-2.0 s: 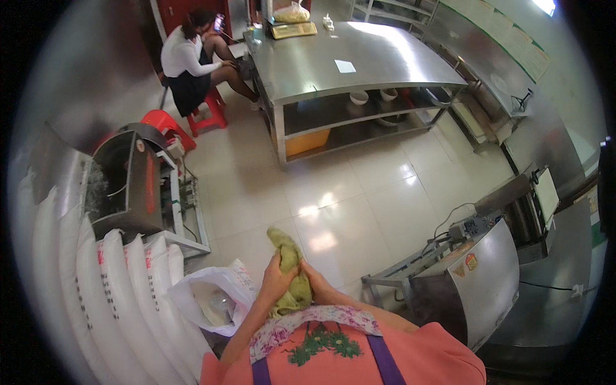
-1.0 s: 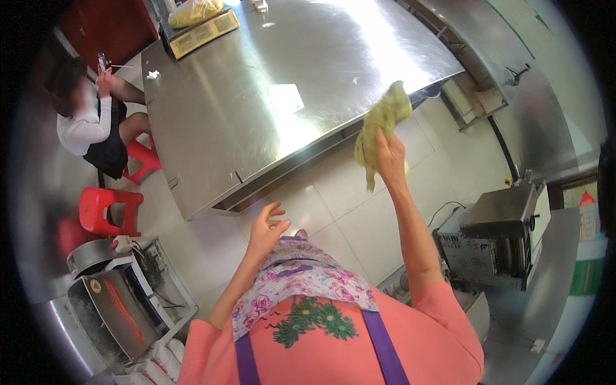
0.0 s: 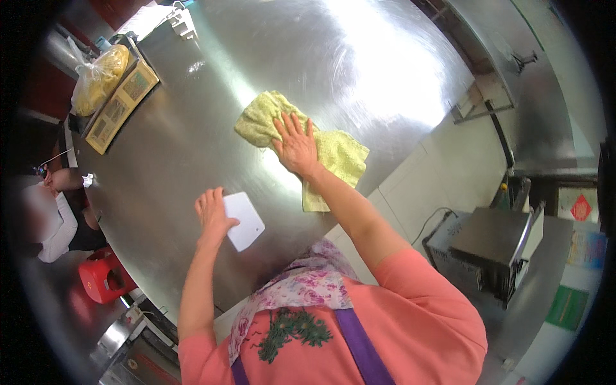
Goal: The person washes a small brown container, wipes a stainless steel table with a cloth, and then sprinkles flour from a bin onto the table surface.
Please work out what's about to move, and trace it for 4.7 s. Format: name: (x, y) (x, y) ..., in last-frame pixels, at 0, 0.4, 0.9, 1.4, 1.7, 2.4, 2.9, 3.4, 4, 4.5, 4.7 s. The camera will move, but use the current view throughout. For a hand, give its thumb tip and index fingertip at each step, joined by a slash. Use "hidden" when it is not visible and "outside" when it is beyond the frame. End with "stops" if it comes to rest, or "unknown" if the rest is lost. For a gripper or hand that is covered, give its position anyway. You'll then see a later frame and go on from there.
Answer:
yellow cleaning cloth: (303, 146) (395, 105) (335, 72) (205, 148) (179, 257) (368, 149) (217, 169) (126, 224) (224, 291) (400, 179) (430, 142)
white plastic dough scraper: (242, 220) (241, 239) (234, 275) (230, 307) (218, 332) (217, 309) (234, 338) (253, 349) (248, 345) (370, 284) (411, 246)
left hand: (236, 222)/(222, 191) (231, 241)/(217, 236) (227, 292)/(229, 292) (228, 322)/(229, 321) (217, 347)/(214, 341) (211, 326)/(209, 321) (234, 354)/(233, 349) (257, 362)/(255, 359) (242, 357)/(237, 347) (355, 299)/(349, 288) (400, 257)/(392, 247)
right hand: (276, 140)/(278, 119) (391, 85)/(397, 78) (317, 61)/(319, 51) (181, 162)/(178, 142) (176, 288)/(160, 276) (359, 148)/(363, 136) (194, 180)/(192, 158) (122, 244)/(112, 232) (228, 323)/(208, 314) (387, 195)/(387, 173) (422, 151)/(425, 133)

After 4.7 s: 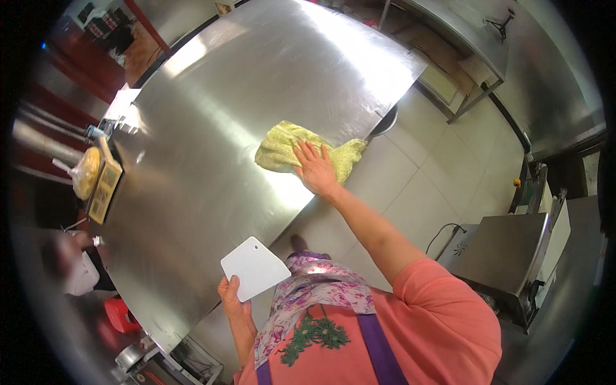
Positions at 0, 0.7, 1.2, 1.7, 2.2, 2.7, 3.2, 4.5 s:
yellow cleaning cloth: (306, 154) (369, 76) (373, 39) (318, 130) (365, 36) (236, 117) (224, 65) (370, 116)
white plastic dough scraper: (254, 269) (299, 145) (302, 139) (245, 181) (243, 175) (248, 180) (251, 190) (245, 174)
left hand: (235, 277)/(236, 268) (279, 148)/(280, 148) (293, 148)/(297, 150) (257, 189)/(261, 194) (258, 180)/(267, 189) (263, 185)/(271, 192) (266, 193)/(276, 199) (252, 185)/(253, 195)
right hand: (295, 167)/(297, 147) (358, 75)/(359, 63) (359, 31)/(360, 24) (326, 155)/(306, 156) (352, 31)/(356, 26) (227, 140)/(213, 135) (205, 71)/(202, 66) (390, 130)/(383, 125)

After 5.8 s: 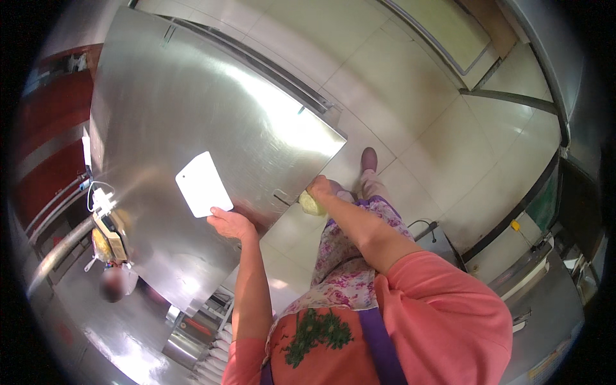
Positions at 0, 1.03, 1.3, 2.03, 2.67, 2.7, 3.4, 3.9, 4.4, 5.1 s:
yellow cleaning cloth: (310, 202) (299, 216) (302, 221) (327, 205) (350, 190) (357, 190) (429, 187) (452, 216) (539, 212) (598, 202)
white plastic dough scraper: (203, 185) (182, 207) (175, 213) (188, 198) (203, 183) (204, 181) (165, 189) (161, 204) hidden hidden
left hand: (212, 209)/(221, 214) (199, 224)/(200, 222) (200, 224)/(201, 224) (208, 214)/(207, 213) (213, 209)/(220, 212) (213, 207)/(220, 210) (176, 193)/(184, 181) (261, 120)/(257, 110) (551, 207)/(546, 199) (601, 191)/(597, 200)
right hand: (309, 183)/(314, 183) (291, 206)/(295, 206) (291, 207)/(293, 207) (275, 177)/(272, 174) (350, 177)/(352, 178) (356, 177)/(358, 179) (437, 180)/(437, 182) (462, 215)/(458, 214) (549, 210)/(541, 210) (596, 224)/(596, 213)

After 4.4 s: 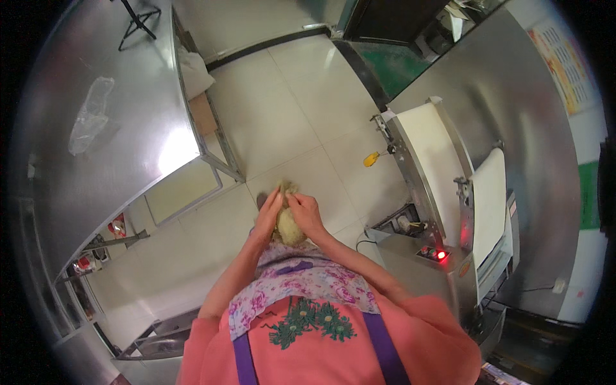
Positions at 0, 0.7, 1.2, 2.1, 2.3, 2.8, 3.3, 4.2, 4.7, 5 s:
yellow cleaning cloth: (288, 218) (314, 73) (347, 26) (399, 29) (414, 27) (439, 37) (463, 47) (496, 79) (522, 125) (536, 165)
left hand: (282, 198)/(284, 190) (308, 20)/(324, 26) outside (417, 1)/(422, 7) (431, 2)/(435, 8) (456, 17)/(459, 21) (481, 32)/(484, 36) (514, 68)/(514, 72) (515, 80)/(515, 82) (522, 88)/(522, 90)
right hand: (290, 195)/(293, 204) (351, 28)/(338, 27) outside (423, 11)/(420, 10) (438, 14)/(435, 13) (456, 27)/(453, 27) (478, 40)/(474, 40) (511, 68)/(511, 70) (537, 104)/(537, 107) (548, 138)/(546, 145)

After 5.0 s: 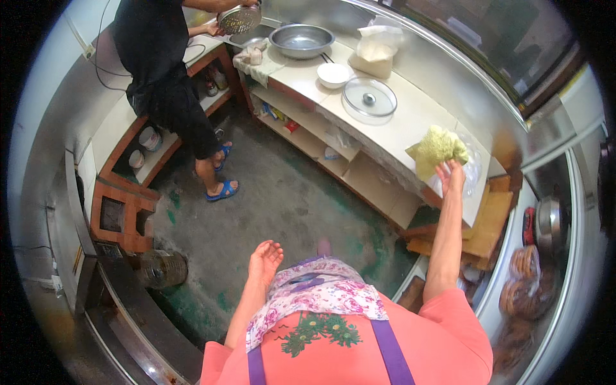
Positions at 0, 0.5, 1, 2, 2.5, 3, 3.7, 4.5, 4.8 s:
yellow cleaning cloth: (436, 152) (429, 138) stops
left hand: (267, 245)/(270, 242) (271, 184)/(280, 185) (249, 152)/(257, 152) (259, 128)/(265, 129) (258, 124)/(263, 125) (266, 120)/(271, 120) (265, 111)/(270, 112) (220, 72)/(223, 71) (214, 54)/(217, 54)
right hand: (449, 160)/(453, 160) (349, 109)/(328, 106) (310, 93)/(307, 97) (302, 70)/(301, 73) (298, 65)/(293, 67) (310, 77)/(309, 79) (295, 69)/(295, 71) (251, 47)/(251, 49) (252, 35)/(251, 37)

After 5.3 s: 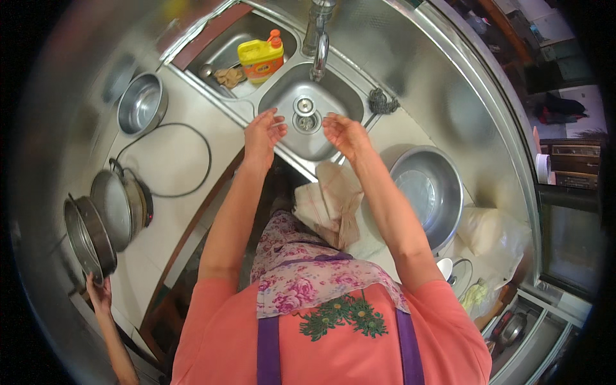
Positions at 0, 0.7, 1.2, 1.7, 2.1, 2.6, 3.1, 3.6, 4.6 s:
chrome faucet handle: hidden (320, 5) (323, 7) (326, 8) (329, 9) outside outside stops
left hand: (269, 113)/(276, 111) outside (318, 94)/(324, 100) (311, 91)/(313, 96) (305, 89)/(320, 93) (309, 85)/(319, 83) (268, 64)/(279, 60) (260, 51)/(273, 45) (254, 69)/(267, 64)
right hand: (337, 115)/(329, 116) (316, 98)/(310, 98) (320, 100)/(317, 100) (313, 107)/(313, 100) (315, 106)/(315, 101) outside (271, 30)/(271, 15) (284, 35)/(286, 35) (259, 51)/(268, 45)

